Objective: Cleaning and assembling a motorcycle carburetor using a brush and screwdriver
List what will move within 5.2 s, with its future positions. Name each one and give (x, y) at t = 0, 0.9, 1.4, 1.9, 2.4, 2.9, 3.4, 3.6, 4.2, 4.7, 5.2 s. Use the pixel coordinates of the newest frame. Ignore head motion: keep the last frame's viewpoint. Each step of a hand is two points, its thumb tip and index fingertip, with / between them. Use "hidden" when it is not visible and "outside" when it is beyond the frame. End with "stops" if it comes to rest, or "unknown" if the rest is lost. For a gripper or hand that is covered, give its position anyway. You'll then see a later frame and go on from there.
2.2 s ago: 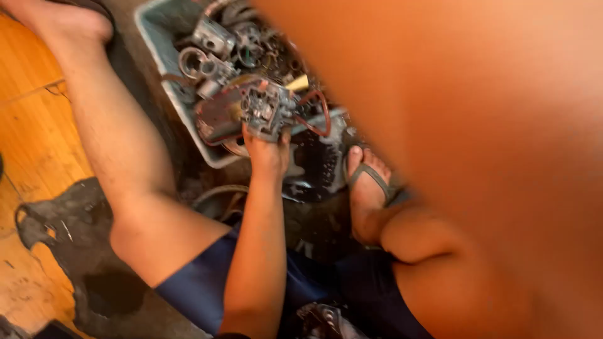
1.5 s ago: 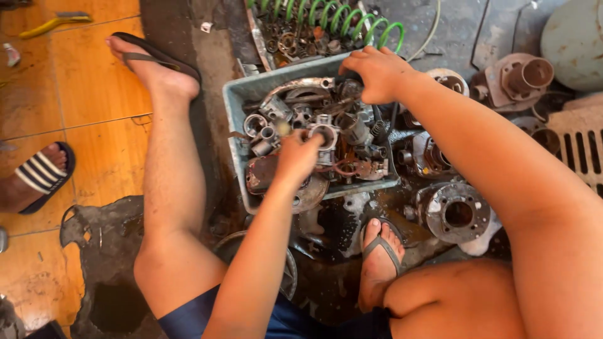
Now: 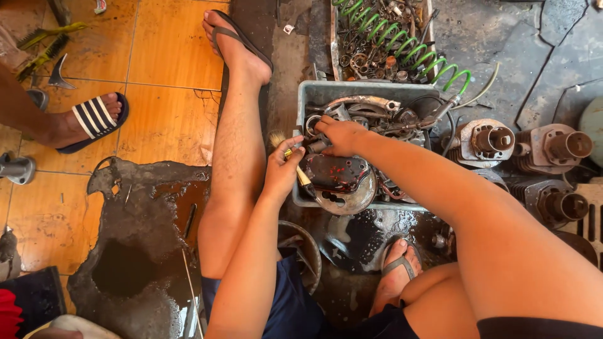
silver carburetor body: (319, 143) (370, 127) (437, 149) (448, 217) (439, 225) (415, 209) (391, 188) (366, 180) (391, 194) stops
small black-handled paintbrush: (292, 162) (321, 161) (377, 188) (447, 262) (433, 274) (412, 249) (393, 236) (371, 225) (388, 232) (394, 241) (383, 236)
plastic soap bottle with blue cap: hidden (513, 270) (513, 270) (513, 270) (513, 270) (535, 264) outside outside (518, 231) (509, 173) (478, 176)
left hand: (303, 148)/(303, 136) (338, 159)/(334, 146) (398, 195)/(399, 167) (466, 233)/(457, 210) (452, 222)/(455, 232) (431, 203)/(429, 203) (395, 183)/(406, 189) (368, 173)/(379, 177) (402, 184)/(401, 182) (385, 187)/(411, 190) (380, 183)/(392, 186)
right hand: (326, 155)/(320, 133) (374, 147)/(383, 125) (462, 156)/(461, 147) (498, 238)/(481, 222) (578, 301)/outside (541, 249)/(564, 227) outside outside (570, 177)/(594, 147) (540, 150)/(553, 136) (438, 214)/(467, 162)

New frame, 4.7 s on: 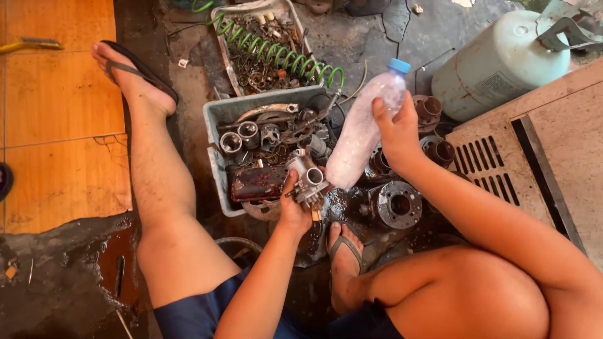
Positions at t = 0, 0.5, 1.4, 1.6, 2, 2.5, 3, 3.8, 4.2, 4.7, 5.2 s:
silver carburetor body: (308, 178) (300, 179) (307, 186) (308, 188) (309, 188) (307, 188) (309, 189) (313, 192) (314, 192) (309, 188) (316, 185)
small black-handled paintbrush: (316, 214) (304, 212) hidden hidden hidden hidden hidden hidden hidden (298, 225) (311, 217)
plastic soap bottle with blue cap: (367, 125) (347, 134) (359, 166) (357, 168) (355, 169) (355, 180) (355, 178) (351, 170) (352, 171) (358, 170) (428, 178)
left hand: (292, 169)/(316, 167) (285, 166)/(299, 168) (295, 178)/(301, 189) (296, 179)/(303, 191) (298, 179)/(304, 190) (295, 179)/(303, 190) (300, 178)/(304, 189) (303, 182)/(309, 187) (302, 180)/(308, 187) (293, 174)/(303, 182) (297, 170)/(312, 173)
right hand: (375, 101)/(383, 91) (332, 173)/(337, 125) (371, 180)/(379, 156) (370, 181)/(377, 157) (370, 181)/(376, 158) (373, 186)/(375, 168) (372, 181)/(376, 169) (371, 173)/(377, 166) (373, 175)/(378, 169) (368, 183)/(376, 172) (424, 192)/(438, 180)

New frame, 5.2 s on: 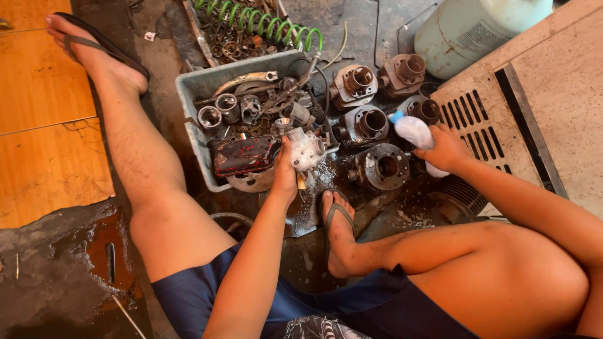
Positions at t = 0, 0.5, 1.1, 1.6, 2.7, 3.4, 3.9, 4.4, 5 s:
silver carburetor body: (304, 150) (314, 149) (300, 144) (281, 142) (303, 139) (311, 146) (304, 147) (305, 146) (291, 135)
small black-handled paintbrush: (301, 183) (311, 181) (310, 177) (315, 147) (333, 127) (326, 130) (314, 144) (317, 129) (321, 131)
plastic soap bottle with blue cap: (417, 137) (415, 172) (414, 178) stops
left hand: (284, 135)/(299, 139) (295, 131)/(317, 138) (273, 135)/(297, 129) (248, 136)/(282, 128) (291, 130)/(293, 142) (298, 131)/(305, 142) (289, 133)/(299, 138) (288, 130)/(302, 136) (272, 127)/(277, 135)
right hand: (414, 152)/(428, 139) (409, 164)/(423, 154) (312, 184)/(317, 179) (321, 152)/(325, 157) (332, 127)/(332, 131) (321, 129)/(321, 136) (311, 141)/(313, 142) (314, 128)/(317, 134) (318, 131)/(323, 136)

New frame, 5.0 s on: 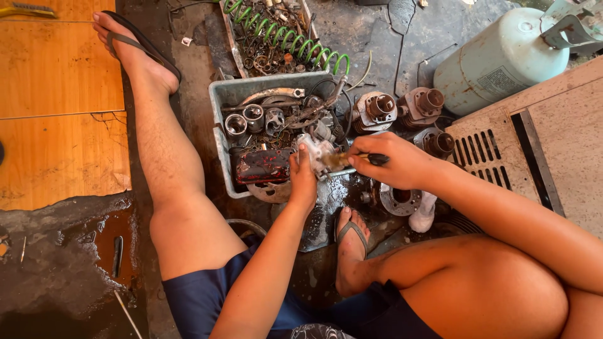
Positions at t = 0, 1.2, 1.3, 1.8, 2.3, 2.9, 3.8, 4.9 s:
silver carburetor body: (318, 155) (306, 164) (304, 165) (309, 164) (325, 170) (324, 166) (319, 167) (305, 160)
small black-handled paintbrush: (354, 157) (348, 175) (350, 170) (357, 156) (356, 164) (346, 169) (347, 168) (349, 173)
left hand: (302, 147)/(302, 154) (289, 157)/(310, 159) (287, 158)/(310, 161) (291, 156)/(312, 159) (313, 160)/(318, 149) (319, 157)/(322, 163) (310, 161)/(311, 165) (295, 160)/(307, 160)
right hand: (353, 157)/(355, 162) (347, 181)/(350, 181) (348, 175)/(350, 176) (358, 154)/(355, 163) (356, 162)/(357, 169) (343, 168)/(345, 175) (342, 173)/(346, 172) (345, 175)/(350, 177)

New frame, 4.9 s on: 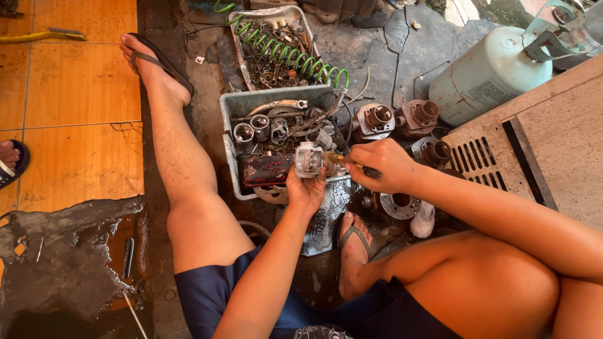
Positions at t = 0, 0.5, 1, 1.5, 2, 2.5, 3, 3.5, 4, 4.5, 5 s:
silver carburetor body: (309, 160) (314, 161) (311, 160) (328, 165) (331, 172) (329, 170) (340, 179) (338, 177) (323, 168) (329, 169) (325, 166)
small black-handled paintbrush: (350, 163) (350, 167) (347, 176) (350, 154) (353, 160) (350, 155) (354, 163) (352, 165) (344, 170) (350, 165) (353, 160)
left hand: (299, 160)/(311, 161) (303, 159)/(315, 158) (310, 161)/(302, 152) (335, 169)/(322, 158) (343, 186)/(328, 166) (332, 182)/(323, 161) (334, 194)/(334, 173) (330, 191)/(338, 172) (340, 180)/(318, 164) (340, 183)/(323, 166) (341, 181)/(320, 162)
right hand: (345, 164)/(351, 167) (345, 169)/(350, 172) (346, 177)/(353, 182) (346, 154)/(345, 156) (355, 158)/(356, 160) (343, 157)/(347, 162) (347, 157)/(357, 165) (348, 161)/(354, 167) (338, 169)/(343, 172) (348, 162)/(354, 168) (353, 156)/(359, 161)

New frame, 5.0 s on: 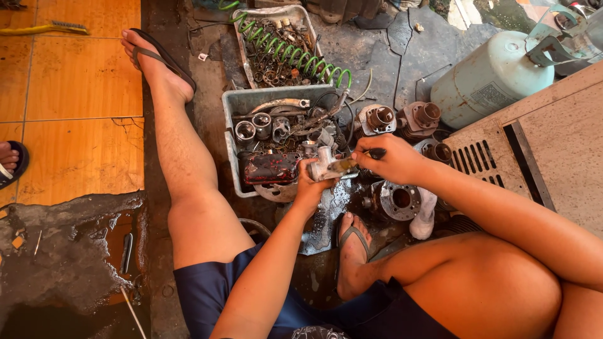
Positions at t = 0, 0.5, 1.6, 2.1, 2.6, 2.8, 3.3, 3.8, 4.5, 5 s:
silver carburetor body: (326, 165) (326, 169) (322, 165) (325, 160) (324, 164) (322, 164) (322, 166) (321, 161) (315, 160) (310, 164)
small black-handled paintbrush: (355, 159) (356, 159) (356, 161) (364, 150) (355, 160) (354, 162) (357, 153) (362, 152) (345, 176) (331, 191)
left hand: (342, 180)/(321, 161) (331, 169)/(318, 168) (314, 161)/(321, 165) (320, 164)/(324, 161) (310, 158)/(326, 162) (308, 158)/(322, 164) (305, 160)/(328, 159) (302, 159)/(324, 160) (298, 158)/(321, 158) (292, 155)/(310, 158)
right hand: (355, 155)/(361, 161) (355, 155)/(361, 158) (354, 157)/(359, 162) (359, 145)/(360, 153) (355, 156)/(355, 163) (352, 158)/(353, 165) (353, 152)/(354, 156) (357, 154)/(357, 159) (344, 175)/(344, 180) (332, 205)/(335, 200)

